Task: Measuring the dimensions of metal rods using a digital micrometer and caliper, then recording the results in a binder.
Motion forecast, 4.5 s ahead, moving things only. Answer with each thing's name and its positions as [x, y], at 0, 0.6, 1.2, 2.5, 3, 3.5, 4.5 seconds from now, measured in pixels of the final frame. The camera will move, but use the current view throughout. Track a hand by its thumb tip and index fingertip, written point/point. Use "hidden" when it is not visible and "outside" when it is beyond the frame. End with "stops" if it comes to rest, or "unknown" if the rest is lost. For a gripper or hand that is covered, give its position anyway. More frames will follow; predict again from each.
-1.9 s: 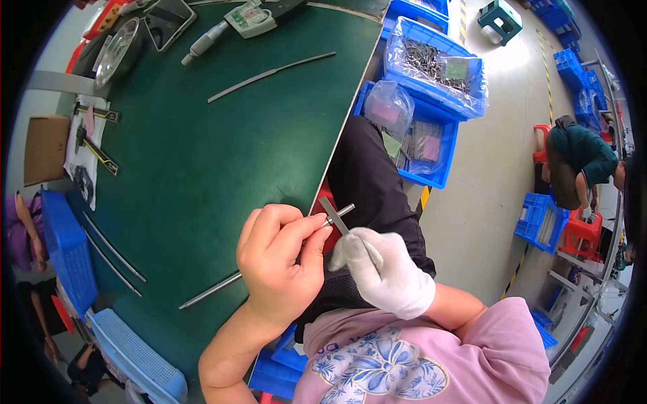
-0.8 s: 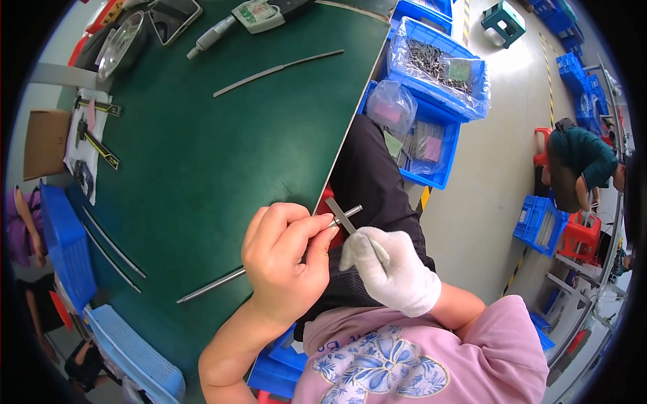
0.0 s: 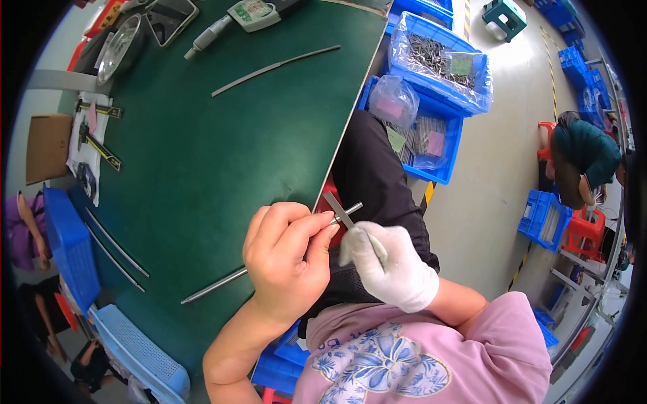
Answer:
long steel rod with collar: [270, 257] [269, 256] [270, 255] [268, 256] [257, 239] [252, 220] [239, 227]
flat metal hand file: [353, 227] [349, 226] [349, 227] [360, 185] [343, 68] [153, 159] [140, 183]
left hand: [326, 225]/[324, 218] [327, 225]/[324, 217] [326, 221]/[319, 213] [322, 221]/[319, 215] [325, 210]/[321, 190] [326, 167]/[309, 160] [186, 182]/[227, 186]
right hand: [347, 238]/[348, 253] [345, 235]/[346, 252] [343, 235]/[342, 244] [317, 205]/[339, 212] [351, 86]/[342, 78] [147, 166]/[145, 149] [262, 187]/[242, 164]

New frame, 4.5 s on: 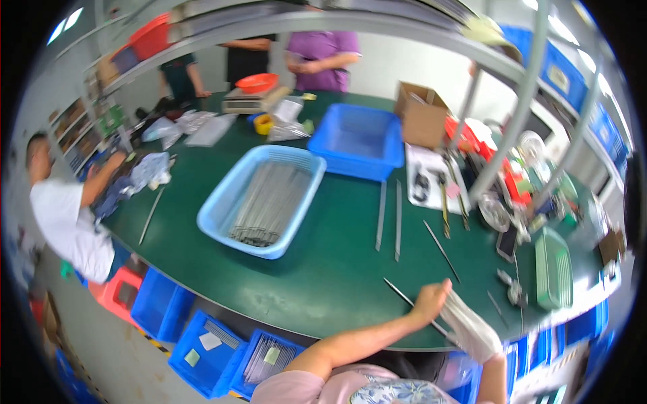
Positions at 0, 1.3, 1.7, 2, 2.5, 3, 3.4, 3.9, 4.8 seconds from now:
long steel rod with collar: [420, 311] [420, 324] [419, 318] [370, 304] [386, 316] [392, 334] [388, 333] [385, 334] [385, 323]
digital micrometer: [514, 290] [514, 290] [514, 290] [505, 281] [498, 347] [469, 367] [464, 365] stops
white work glove: [469, 325] [470, 235] stops
left hand: [448, 282]/[442, 301] [428, 353]/[427, 356] [441, 336]/[441, 341] [415, 325]/[414, 330] [420, 338]/[418, 342] [425, 363]/[418, 367] [421, 367]/[415, 369] [418, 367]/[412, 369] [412, 355]/[405, 356]
right hand: [467, 320]/[459, 306] [458, 343]/[447, 352] [489, 317]/[496, 313] [500, 287]/[508, 274] [516, 344]/[500, 327] [484, 359]/[451, 362] [480, 358]/[446, 361] [479, 356]/[445, 359] [462, 359]/[440, 346]

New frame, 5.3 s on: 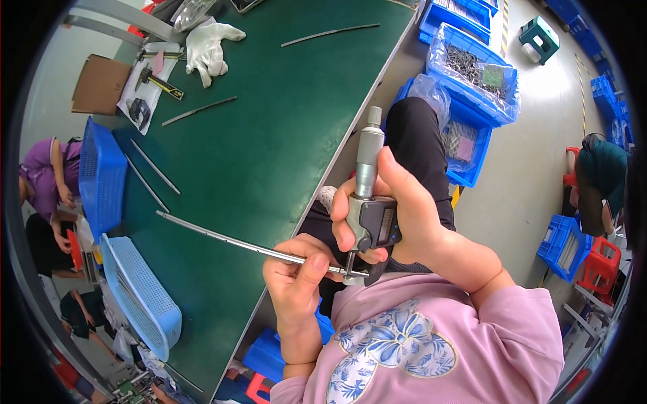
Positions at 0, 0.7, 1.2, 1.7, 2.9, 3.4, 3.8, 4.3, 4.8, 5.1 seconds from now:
long steel rod with collar: [261, 250] [258, 256] [254, 264] [245, 267] [220, 282] stops
digital micrometer: [368, 210] [373, 200] [361, 185] [349, 187] [261, 224] [272, 230] [271, 232] [273, 232] [280, 230] [281, 229]
left hand: [319, 256]/[322, 258] [302, 266]/[311, 266] [306, 270]/[319, 267] [294, 276]/[306, 271] [262, 263]/[284, 262] [269, 268]/[290, 267] stops
right hand: [385, 144]/[335, 214] [390, 135]/[340, 204] [409, 119]/[336, 172] [393, 112]/[324, 178] [360, 171]/[340, 140] [364, 198]/[370, 173] [369, 192]/[376, 175] [367, 195]/[377, 181] [374, 197]/[381, 184] [375, 191]/[380, 186]

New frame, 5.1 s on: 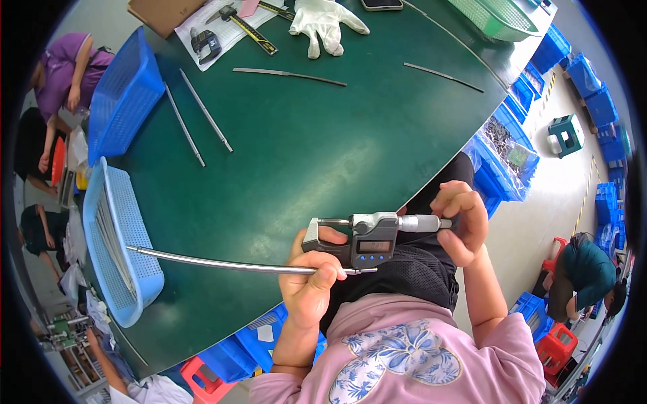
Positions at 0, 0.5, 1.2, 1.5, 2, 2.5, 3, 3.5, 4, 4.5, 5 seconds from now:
digital micrometer: [374, 232] [374, 231] [364, 232] [366, 230] [361, 229] [367, 232] [362, 231] [360, 231] [361, 229] [371, 234] [378, 215]
left hand: [329, 271]/[342, 272] [330, 270]/[342, 271] [323, 271]/[333, 275] [327, 272]/[336, 274] [319, 269]/[330, 276] [323, 271]/[335, 274] [319, 268]/[329, 275] [320, 271]/[330, 275] [321, 269]/[330, 274] [331, 271]/[340, 274] [342, 257]/[351, 260]
right hand: [442, 223]/[443, 220] [437, 233]/[441, 217] [366, 262]/[359, 226] [363, 260]/[358, 221] [385, 247]/[377, 219] [414, 234]/[422, 216] [404, 239]/[392, 225] [360, 261]/[354, 236] [390, 238]/[383, 222] [418, 228]/[419, 218] [372, 237]/[370, 220]

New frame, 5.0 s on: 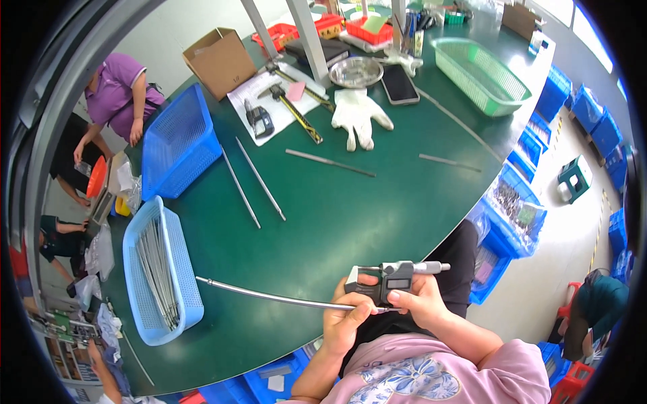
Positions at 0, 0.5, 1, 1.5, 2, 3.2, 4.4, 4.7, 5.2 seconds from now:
long steel rod with collar: [296, 302] [266, 254] [276, 262] [299, 266] [283, 260] [388, 222] [381, 257] [358, 278] [371, 265]
digital micrometer: [395, 276] [378, 118] [375, 119] [372, 121] stops
digital caliper: [294, 112] [294, 112] [294, 112] [297, 94] [342, 140] [470, 137] [459, 184] [456, 201] [452, 192]
left hand: [366, 305]/[373, 309] [301, 247]/[318, 251] [307, 254]/[324, 250] [328, 254]/[353, 258] [315, 255]/[313, 260] [381, 234]/[393, 210] [382, 262]/[382, 236] [356, 271]/[373, 247] [377, 264]/[385, 250]
right hand: [389, 292]/[389, 280] [365, 112]/[370, 122] [315, 113]/[332, 114] [305, 103]/[317, 101] [351, 166]/[364, 137] [492, 180]/[485, 152] [472, 222]/[494, 188] [470, 232]/[503, 199] [472, 222]/[490, 186]

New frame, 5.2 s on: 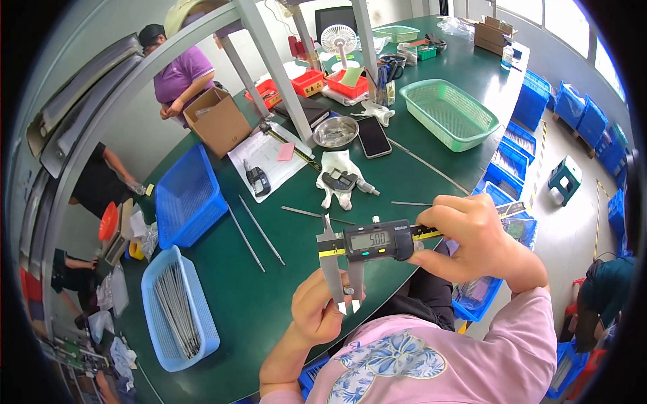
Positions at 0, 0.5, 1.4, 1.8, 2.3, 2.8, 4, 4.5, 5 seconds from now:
long steel rod with collar: [344, 293] [340, 304] [348, 306] [344, 311] [348, 305] [344, 313] [343, 294] [345, 295] [340, 303]
digital caliper: [384, 240] [380, 250] [385, 246] [382, 250] [385, 247] [383, 253] [386, 243] [387, 244] [382, 254]
left hand: [349, 292]/[353, 282] [346, 299]/[351, 284] [350, 303]/[357, 293] [348, 305]/[357, 300] [352, 303]/[357, 293] [351, 307]/[356, 300] [347, 294]/[341, 283] [351, 289]/[340, 286] [349, 294]/[338, 294]
right hand: [413, 256]/[427, 227] [410, 264]/[436, 235] [416, 261]/[440, 233] [413, 264]/[437, 236] [417, 262]/[433, 233] [414, 266]/[444, 238] [416, 264]/[430, 238] [415, 265]/[435, 239] [413, 273]/[448, 246]

